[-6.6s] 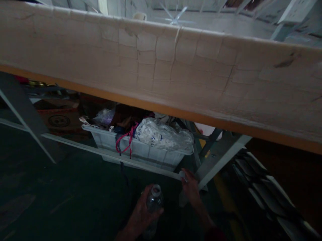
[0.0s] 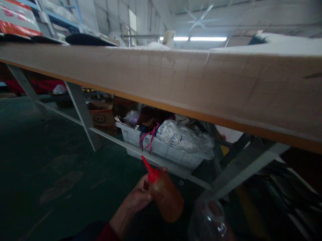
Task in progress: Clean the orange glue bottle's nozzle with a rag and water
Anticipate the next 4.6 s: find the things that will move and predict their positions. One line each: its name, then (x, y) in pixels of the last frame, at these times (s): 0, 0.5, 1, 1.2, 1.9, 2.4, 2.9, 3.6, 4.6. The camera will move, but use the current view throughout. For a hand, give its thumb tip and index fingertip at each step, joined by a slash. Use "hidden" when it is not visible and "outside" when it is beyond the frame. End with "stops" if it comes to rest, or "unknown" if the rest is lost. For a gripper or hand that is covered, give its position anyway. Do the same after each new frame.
clear plastic water bottle: hidden hidden (200, 221) (201, 218) (205, 213) (207, 215) (207, 213) stops
orange glue bottle with red nozzle: (165, 195) (168, 202) (166, 201) (165, 201) (163, 197) stops
left hand: (152, 199)/(163, 171) (158, 229)/(168, 172) (161, 223)/(169, 186) (163, 218)/(170, 186) (165, 213)/(171, 186) (166, 216)/(171, 186) (166, 214)/(171, 187) (167, 213)/(171, 185) (169, 212)/(172, 185)

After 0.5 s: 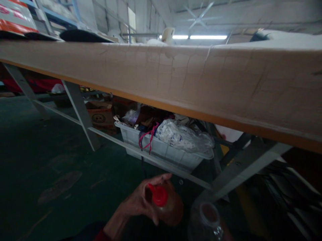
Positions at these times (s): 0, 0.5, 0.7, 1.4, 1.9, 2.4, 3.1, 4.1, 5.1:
clear plastic water bottle: hidden (200, 222) (200, 219) (205, 214) (207, 216) (207, 214) (206, 212) (208, 212) (209, 210)
orange glue bottle with red nozzle: (167, 204) (165, 202) (164, 203) (162, 199) (163, 200) (162, 199) (162, 198) (163, 198) (163, 196)
left hand: (157, 233)/(167, 173) (159, 226)/(168, 187) (161, 220)/(170, 187) (164, 215)/(170, 186) (165, 217)/(170, 187) (165, 216)/(170, 188) (166, 214)/(170, 186) (168, 213)/(171, 186) (168, 212)/(170, 185)

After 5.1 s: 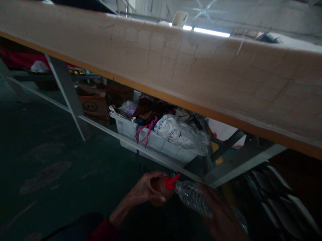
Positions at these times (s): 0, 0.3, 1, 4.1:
left hand: (167, 205)/(169, 179) (168, 204)/(169, 178) (168, 202)/(169, 178) (170, 196)/(168, 173)

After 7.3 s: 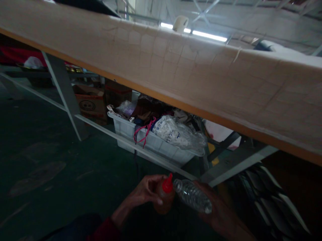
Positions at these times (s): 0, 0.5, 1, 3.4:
clear plastic water bottle: (198, 199) (200, 198) (200, 197) (137, 230)
orange glue bottle with red nozzle: (164, 197) (162, 200) (161, 200) (150, 173)
left hand: (164, 207)/(170, 181) (161, 215)/(171, 188) (161, 215)/(171, 190) (152, 174)/(146, 160)
right hand: (202, 209)/(191, 183) (205, 208)/(191, 182) (209, 209)/(193, 182) (153, 223)/(153, 210)

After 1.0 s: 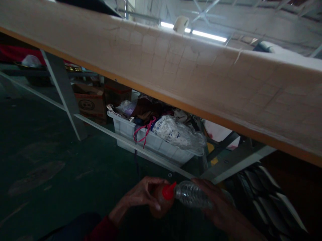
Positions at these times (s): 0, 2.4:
clear plastic water bottle: (200, 196) (137, 229)
orange glue bottle with red nozzle: (162, 199) (150, 172)
left hand: (162, 214)/(171, 189) (153, 173)/(146, 160)
right hand: (208, 208)/(193, 182) (153, 222)/(153, 209)

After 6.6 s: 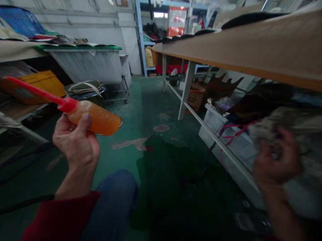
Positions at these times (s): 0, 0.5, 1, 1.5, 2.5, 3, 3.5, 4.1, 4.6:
orange glue bottle with red nozzle: (92, 117) (120, 119) (125, 115) (144, 124) (147, 130) (144, 127) (142, 126) (137, 124) (136, 123)
beige rag: (211, 176) (176, 188) (170, 177) (180, 175) (176, 167) (160, 177) (170, 170) (180, 163) (168, 160)
left hand: (96, 116)/(82, 109) (120, 117)/(114, 113) (127, 116)/(123, 110) (144, 124)/(143, 116) (150, 128)/(148, 120) (145, 126)/(144, 118) (143, 124)/(142, 118) (138, 122)/(137, 116) (136, 121)/(135, 115)

